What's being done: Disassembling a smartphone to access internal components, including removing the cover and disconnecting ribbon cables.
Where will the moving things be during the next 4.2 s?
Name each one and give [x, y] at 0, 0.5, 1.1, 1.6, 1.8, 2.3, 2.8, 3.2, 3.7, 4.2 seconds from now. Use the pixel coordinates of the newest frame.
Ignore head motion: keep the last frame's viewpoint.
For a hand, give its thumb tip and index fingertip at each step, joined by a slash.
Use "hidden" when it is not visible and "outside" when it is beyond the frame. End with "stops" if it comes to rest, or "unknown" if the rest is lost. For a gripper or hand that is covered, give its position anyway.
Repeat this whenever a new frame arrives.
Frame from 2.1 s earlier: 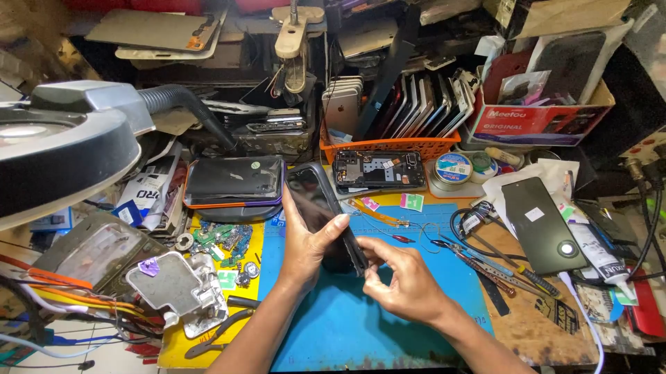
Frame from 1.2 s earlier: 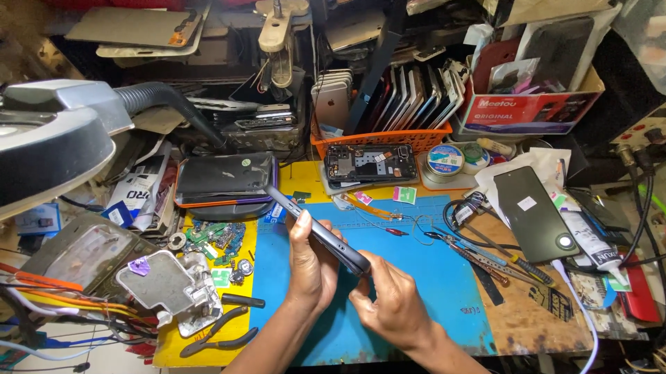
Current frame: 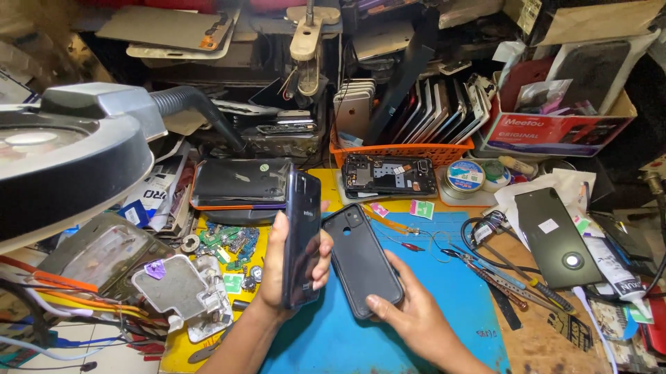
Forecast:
dark blue Infinix smartphone: [302, 237] [301, 220] [298, 222] [313, 219] [317, 213] [324, 215] [322, 214] [347, 227] [347, 233] [348, 235]
black phone case: [361, 260] [372, 271] stops
red-handled pin with thin wire: [412, 247] [412, 247] [412, 247] [412, 247] [412, 247] [400, 231] [390, 218] [383, 208] stops
left hand: [279, 216]/[328, 204] [293, 200]/[322, 193] [292, 204]/[319, 192] [296, 195]/[342, 197] [301, 185]/[348, 194] [315, 190]/[355, 195] [304, 191]/[339, 176] [342, 204]/[371, 209] [353, 216]/[363, 193] [353, 219]/[360, 191]
right hand: [370, 297]/[385, 251] [367, 203]/[365, 193] [330, 187]/[334, 186] outside unknown

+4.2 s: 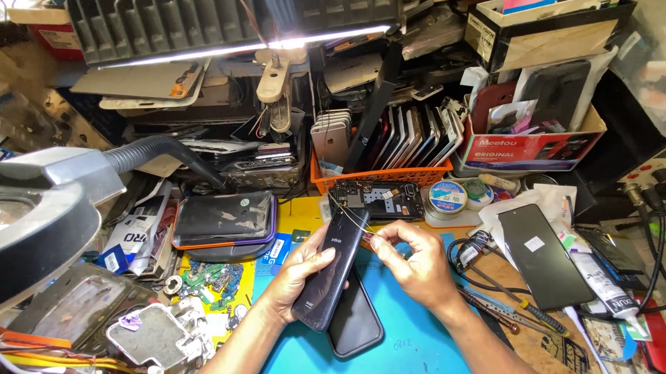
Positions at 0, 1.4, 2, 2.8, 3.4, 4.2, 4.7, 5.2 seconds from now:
dark blue Infinix smartphone: [330, 268] [322, 260] [295, 232] [335, 250] [317, 240] [323, 245] [317, 242] [316, 241]
red-handled pin with thin wire: [367, 236] [403, 230] [407, 258] stops
left hand: [333, 252]/[341, 220] [323, 248]/[311, 209] [297, 239]/[286, 214] [302, 255]/[332, 236] [314, 240]/[324, 232] [319, 243]/[328, 237] [314, 238]/[321, 237] [311, 237]/[317, 232]
right hand: [375, 241]/[376, 247] [405, 216]/[402, 209] [409, 220]/[404, 216] [364, 270]/[352, 254] [356, 274]/[354, 260] [366, 279]/[355, 268] [357, 272]/[348, 264] [359, 273]/[353, 263]

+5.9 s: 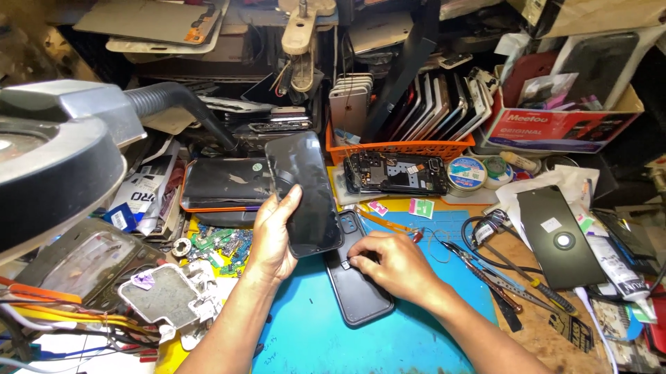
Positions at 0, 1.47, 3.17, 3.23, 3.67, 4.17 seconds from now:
dark blue Infinix smartphone: [304, 194] [308, 192] [308, 191] [306, 186] [292, 182] [299, 185]
left hand: [297, 189]/[304, 184] [306, 193]/[297, 201] [302, 187]/[308, 174] [300, 186]/[305, 171] [287, 180]/[295, 169] [294, 183]/[300, 177]
right hand: [354, 260]/[349, 256] outside unknown

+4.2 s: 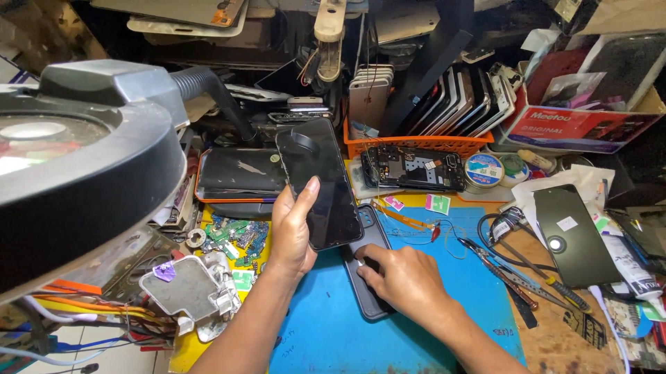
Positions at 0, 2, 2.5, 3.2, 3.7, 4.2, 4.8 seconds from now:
dark blue Infinix smartphone: [319, 184] [367, 202] [372, 204] [382, 188] [401, 210] [364, 231] [367, 243]
SIM card tray: [364, 263] [415, 256] stops
left hand: [315, 182]/[320, 176] [335, 191]/[343, 190] [333, 188]/[346, 186] [346, 202]/[337, 166] [382, 219]/[375, 206] [360, 199]/[368, 206] [364, 206]/[383, 221]

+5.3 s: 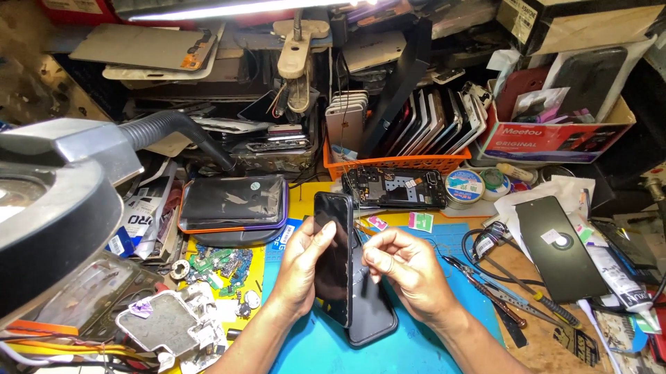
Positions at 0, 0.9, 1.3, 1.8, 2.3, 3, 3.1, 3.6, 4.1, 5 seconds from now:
dark blue Infinix smartphone: [334, 258] [340, 263] [346, 276] [344, 285] [368, 261] [320, 231] [322, 231] [328, 236] [340, 257] [348, 272]
left hand: [333, 227]/[336, 231] [341, 233]/[336, 234] [350, 240]/[353, 235] [352, 249]/[369, 269] [384, 299]/[356, 208] [323, 217]/[302, 200] [330, 214]/[301, 189] [346, 228]/[312, 189] [359, 239]/[344, 204] [371, 256]/[371, 221]
right hand: [366, 256]/[366, 254] [367, 256]/[364, 238] [362, 263]/[373, 212] [358, 267]/[374, 224] [379, 255]/[364, 235] [364, 287]/[352, 257] [366, 281]/[355, 256] [360, 275]/[353, 256] [356, 293]/[351, 299] [357, 312]/[353, 311]

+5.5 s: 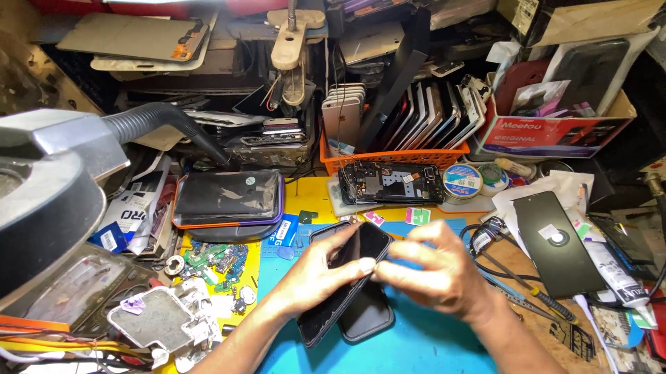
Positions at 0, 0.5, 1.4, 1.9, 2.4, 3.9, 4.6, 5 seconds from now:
dark blue Infinix smartphone: [344, 283] [341, 274] [351, 251] [355, 253] [360, 252] [333, 246] [334, 257] [341, 254]
left hand: [370, 263]/[373, 225] [371, 275]/[368, 219] [375, 266]/[336, 200] [377, 271]/[339, 202] [369, 285]/[353, 207] [311, 217]/[299, 211] [335, 227]/[309, 211] [348, 233]/[317, 193]
right hand: [384, 280]/[378, 268] [408, 231]/[405, 229] [377, 252]/[377, 215] [384, 251]/[381, 221] [394, 256]/[389, 246] [388, 273]/[384, 259] [370, 291]/[354, 256] [363, 281]/[358, 250]

